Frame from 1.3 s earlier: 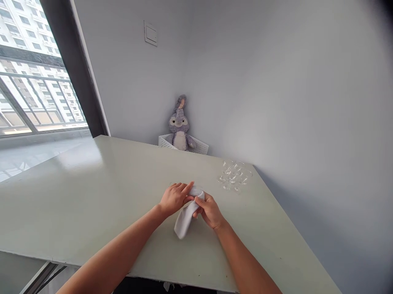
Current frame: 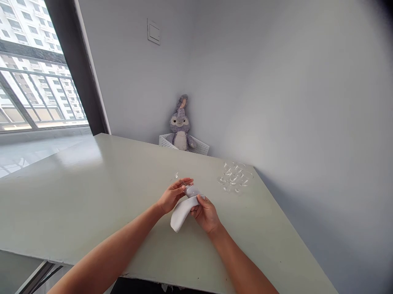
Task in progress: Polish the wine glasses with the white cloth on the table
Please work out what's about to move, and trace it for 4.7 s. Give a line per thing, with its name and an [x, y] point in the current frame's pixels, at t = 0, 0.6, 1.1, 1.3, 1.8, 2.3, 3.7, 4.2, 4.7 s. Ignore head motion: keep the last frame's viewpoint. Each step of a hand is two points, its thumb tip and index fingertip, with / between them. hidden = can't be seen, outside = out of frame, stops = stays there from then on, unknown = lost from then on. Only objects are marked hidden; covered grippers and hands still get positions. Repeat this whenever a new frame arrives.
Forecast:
white cloth: [185, 208] [188, 199] [199, 188] [197, 189] [197, 199] [211, 194] [193, 202] [182, 201] [181, 221]
clear wine glass: [184, 185] [180, 186] [174, 182] [183, 190] [188, 193] [200, 200] [189, 193] [168, 179] [187, 196]
left hand: [186, 186]/[190, 180] [183, 182]/[187, 184] [178, 179]/[180, 180] [186, 187]/[189, 187] [193, 196]/[195, 193] [189, 191]/[192, 189] [192, 194]/[192, 185] [174, 176]/[166, 169] [191, 199]/[184, 181]
right hand: [197, 194]/[192, 195] [191, 204]/[186, 195] [191, 203]/[188, 190] [189, 202]/[185, 189] [206, 188]/[198, 188] [213, 188]/[213, 184] [191, 198]/[190, 193] [182, 215]/[173, 204] [190, 204]/[187, 196]

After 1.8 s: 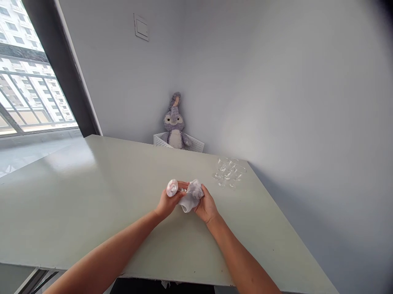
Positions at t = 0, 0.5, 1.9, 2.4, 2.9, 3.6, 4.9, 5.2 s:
white cloth: [192, 196] [205, 190] [187, 199] [176, 199] [175, 218] [175, 218] [175, 212] [170, 209]
clear wine glass: [181, 190] [193, 196] [182, 191] [161, 177] [180, 193] [232, 178] [233, 186] [233, 186]
left hand: [187, 193]/[188, 190] [183, 188]/[187, 187] [186, 191]/[186, 183] [168, 174]/[159, 167] [185, 196]/[177, 179] [184, 194]/[184, 180] [169, 228]/[171, 219] [164, 222]/[166, 211]
right hand: [200, 184]/[192, 185] [207, 184]/[206, 180] [185, 195]/[185, 191] [177, 212]/[167, 202] [184, 201]/[181, 194] [230, 184]/[227, 184] [211, 210]/[209, 208] [179, 228]/[178, 223]

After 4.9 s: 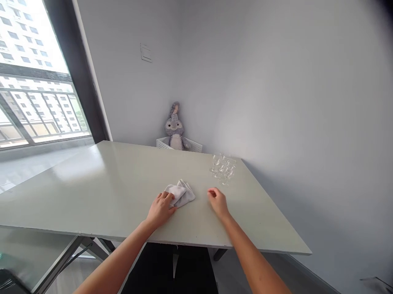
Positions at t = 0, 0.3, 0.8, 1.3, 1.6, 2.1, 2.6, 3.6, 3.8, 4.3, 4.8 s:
white cloth: [180, 194] [176, 193] [184, 205] [183, 169] [142, 160] [82, 178] [168, 183] [188, 205] stops
clear wine glass: [225, 174] [225, 174] [225, 174] [225, 174] [225, 174] [225, 174] [225, 174] [223, 173] [209, 177] [192, 177] [189, 179]
clear wine glass: [216, 169] [216, 169] [216, 169] [216, 169] [216, 169] [216, 169] [216, 169] [216, 169] [216, 169] [213, 169] [194, 169]
left hand: [175, 207]/[176, 201] [171, 203]/[172, 196] [193, 212]/[189, 203] [193, 177]/[187, 170] [155, 165]/[148, 161] [107, 177]/[93, 175] [174, 198]/[173, 186] [195, 188]/[198, 193] [190, 182]/[193, 185] [187, 183]/[186, 175] [187, 185]/[190, 180]
right hand: [209, 194]/[207, 193] [184, 208]/[183, 205] [205, 199]/[201, 202] [208, 201]/[205, 203] [208, 202]/[206, 205] [206, 203]/[204, 205] [206, 201]/[203, 204] [219, 178]/[219, 179] [210, 181]/[208, 179] [211, 175]/[212, 172] [191, 175]/[190, 173]

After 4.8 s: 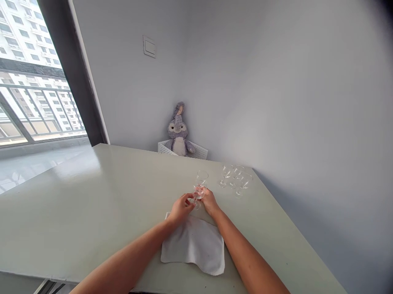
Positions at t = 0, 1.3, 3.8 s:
clear wine glass: [195, 198] [181, 184] [143, 166]
clear wine glass: [201, 184] [188, 193] [134, 175]
left hand: [193, 204]/[195, 197] [185, 202]/[190, 196] unknown
right hand: [197, 192]/[196, 187] [192, 199]/[189, 192] [218, 187]/[226, 180]

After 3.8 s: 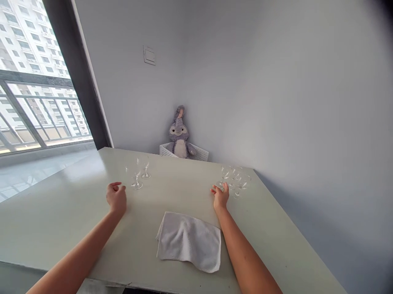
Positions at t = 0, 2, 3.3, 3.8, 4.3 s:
clear wine glass: [223, 178] [132, 190] stops
clear wine glass: [240, 185] [240, 185] [163, 175] [156, 172] [156, 172]
right hand: [217, 188]/[225, 181] [182, 196]/[181, 190] [162, 181]/[161, 178] [170, 184]/[172, 178] [230, 183]/[236, 183]

